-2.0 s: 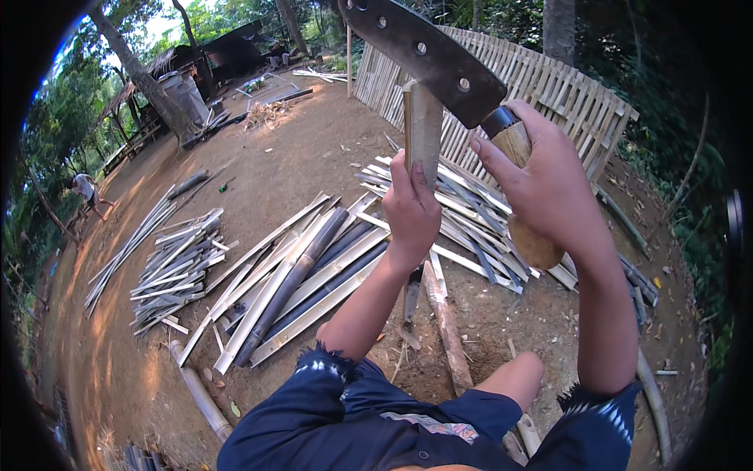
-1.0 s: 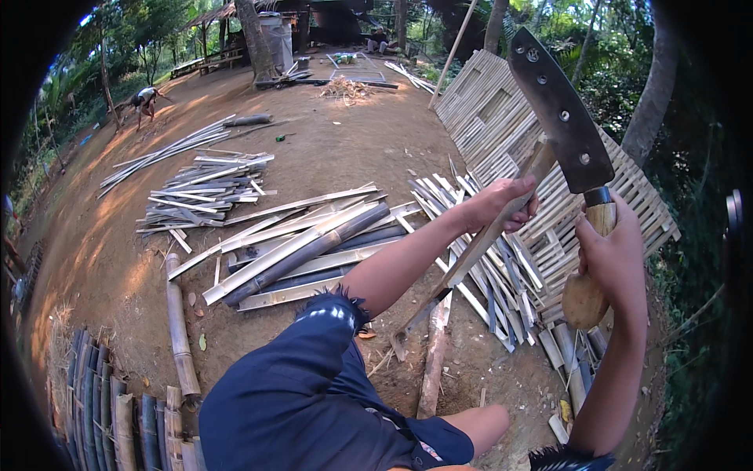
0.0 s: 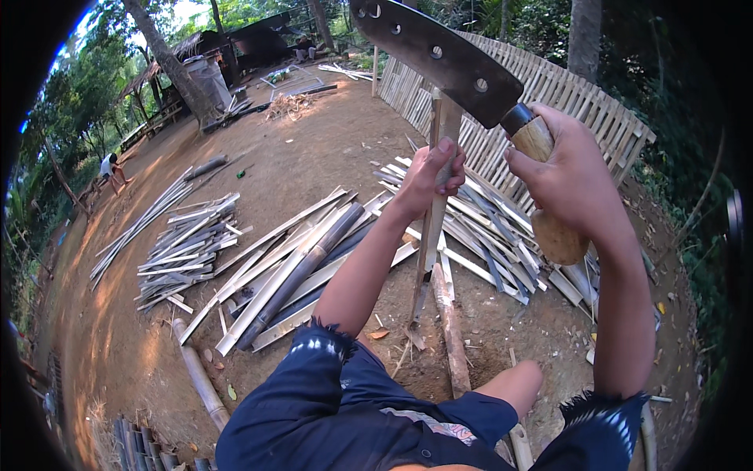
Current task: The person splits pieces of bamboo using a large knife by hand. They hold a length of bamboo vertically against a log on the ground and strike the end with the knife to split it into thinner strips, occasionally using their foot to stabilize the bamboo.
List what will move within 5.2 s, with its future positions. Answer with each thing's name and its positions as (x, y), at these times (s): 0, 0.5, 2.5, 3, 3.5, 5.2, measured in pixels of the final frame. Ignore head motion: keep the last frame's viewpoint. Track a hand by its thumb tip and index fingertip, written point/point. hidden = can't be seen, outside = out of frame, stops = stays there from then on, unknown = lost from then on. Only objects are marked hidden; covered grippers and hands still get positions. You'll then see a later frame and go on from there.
large knife with perforated blade and wooden handle: (473, 85) (475, 82) (494, 85) (477, 83) (458, 109) (376, 163)
wide bamboo slat with dark band: (433, 224) (438, 227) (444, 197) (444, 197) (444, 197) (402, 205)
right hand: (513, 152)/(522, 137) (519, 152)/(522, 130) (543, 141)/(536, 111) (520, 157)/(520, 134) (508, 158)/(509, 126) (321, 218)/(375, 182)

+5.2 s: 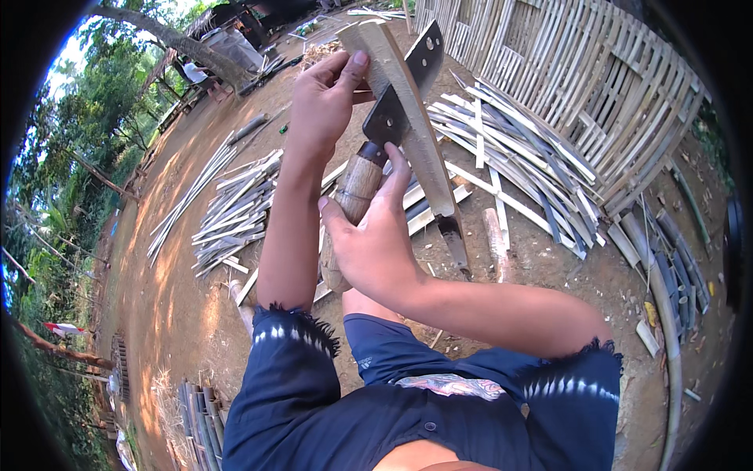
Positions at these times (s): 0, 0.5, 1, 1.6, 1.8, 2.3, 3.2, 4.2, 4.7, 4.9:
large knife with perforated blade and wooden handle: (386, 120) (407, 124) (410, 89) (399, 96) (418, 88) (435, 92) (468, 181) (457, 192) (464, 213) (457, 218)
wide bamboo slat with dark band: (428, 165) (445, 166) stops
short wooden log club: (498, 247) (498, 247) (498, 274) (499, 274) (524, 238) (569, 73) (528, 136) (606, 129) (515, 206) (518, 199)
left hand: (360, 52)/(371, 62) (382, 195)/(374, 167) (429, 132)/(402, 129) (391, 167)/(377, 149) (404, 161)/(393, 140) (415, 168)/(402, 150) (461, 223)/(450, 207) (455, 233)/(440, 218) (458, 246)/(453, 238) (450, 252)/(445, 244)
right hand: (329, 193)/(389, 142) (386, 210)/(404, 163) (493, 316)/(516, 302) (487, 293)/(497, 298) (504, 269)/(512, 270) (598, 117)/(586, 61) (579, 201)/(584, 153) (603, 62)/(619, 43) (528, 242)/(539, 215) (522, 241)/(538, 217)

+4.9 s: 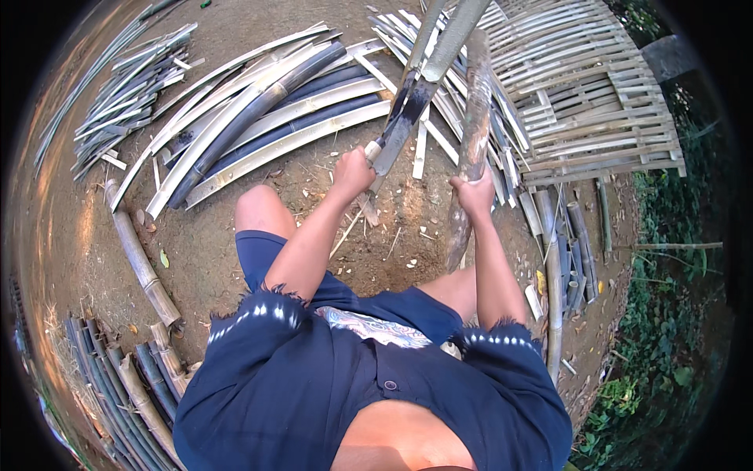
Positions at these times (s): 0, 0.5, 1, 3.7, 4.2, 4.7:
large knife with perforated blade and wooden handle: (386, 134) (383, 144) (374, 155) hidden (380, 267) (380, 267)
wide bamboo slat with dark band: (440, 61) (440, 61) (440, 61) hidden hidden (489, 97)
short wooden log club: (474, 141) (457, 173) (466, 142) (422, 228) stops
narrow bamboo strip: hidden hidden hidden (392, 107) (428, 89) (481, 67)
left hand: (367, 169)/(363, 158) (365, 178)/(362, 169) (360, 187)/(355, 176) outside unknown
right hand: (455, 182)/(477, 164) (458, 204)/(472, 179) (455, 180)/(483, 156) unknown

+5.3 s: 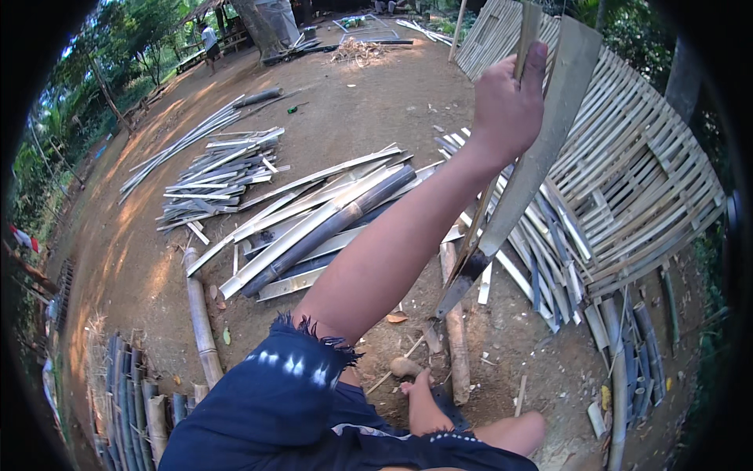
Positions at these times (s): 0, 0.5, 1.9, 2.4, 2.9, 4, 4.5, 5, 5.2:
large knife with perforated blade and wooden handle: (433, 389) (448, 391) (514, 304) (463, 313) (444, 314) (444, 310) (444, 321) (458, 312) (456, 308)
wide bamboo slat with dark band: (514, 200) (492, 196) (517, 173) (499, 193) (478, 215) (490, 221) (485, 260) (477, 305) (504, 252)
narrow bamboo strip: (485, 200) (464, 190) (485, 194) (469, 205) (452, 216) (481, 239) stops
left hand: (550, 49)/(542, 97) (493, 41)/(499, 69) (534, 54)/(516, 84) unknown
right hand: (427, 369)/(415, 378) (447, 366)/(436, 369) (484, 309)/(482, 315) (451, 323)/(457, 333) (422, 329)/(432, 327) (441, 321)/(469, 313) unknown

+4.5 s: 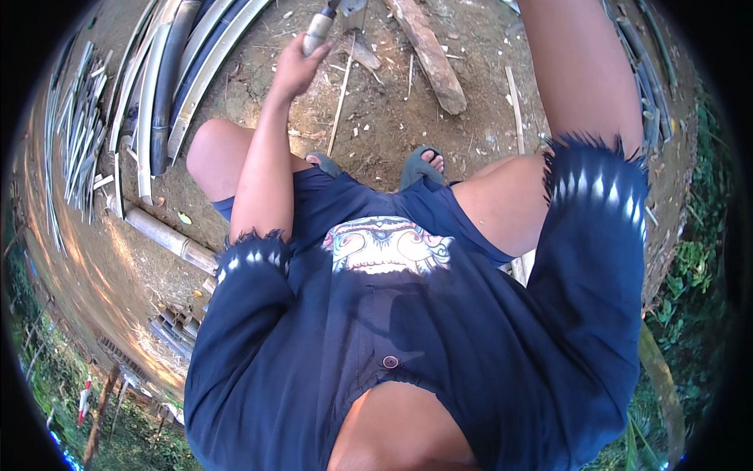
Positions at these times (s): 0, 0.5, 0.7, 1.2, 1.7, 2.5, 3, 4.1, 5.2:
large knife with perforated blade and wooden handle: (331, 9) outside outside outside outside (341, 4) (339, 3) (342, 16) (345, 41)
short wooden log club: (428, 49) (428, 49) (428, 49) (418, 26) outside outside outside (409, 10) (422, 6)
left hand: (335, 41)/(320, 37) (328, 50)/(310, 45) (327, 46)/(307, 43) (321, 45)/(308, 38) (318, 46)/(311, 40) (328, 50)/(318, 38) (330, 49)/(318, 37) (327, 57)/(319, 49) unknown

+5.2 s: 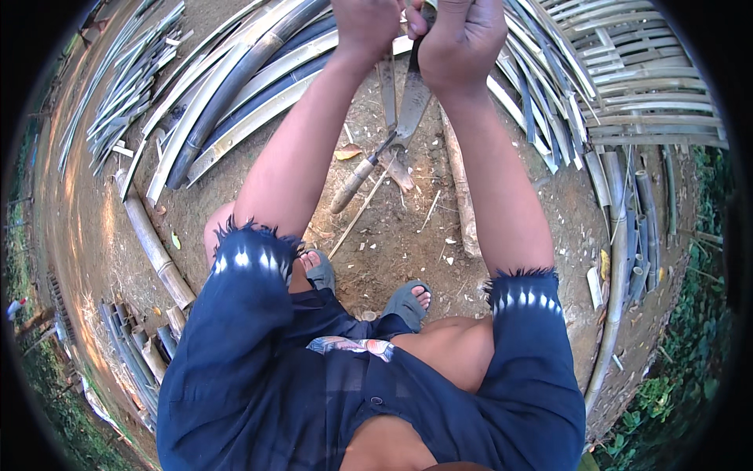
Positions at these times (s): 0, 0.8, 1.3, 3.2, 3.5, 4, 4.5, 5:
large knife with perforated blade and wooden handle: (379, 151) (379, 151) (379, 151) (377, 146) (372, 150) (394, 172) (657, 223) hidden
wide bamboo slat with dark band: (418, 71) (559, 96) outside hidden hidden hidden hidden hidden
narrow bamboo strip: (386, 71) (339, 11) outside hidden hidden hidden hidden hidden
right hand: outside (595, 90)/(570, 70) (507, 8)/outside (337, 192)/(345, 179) (340, 193)/(356, 179) (366, 186)/(400, 176) (589, 294)/(602, 272) unknown

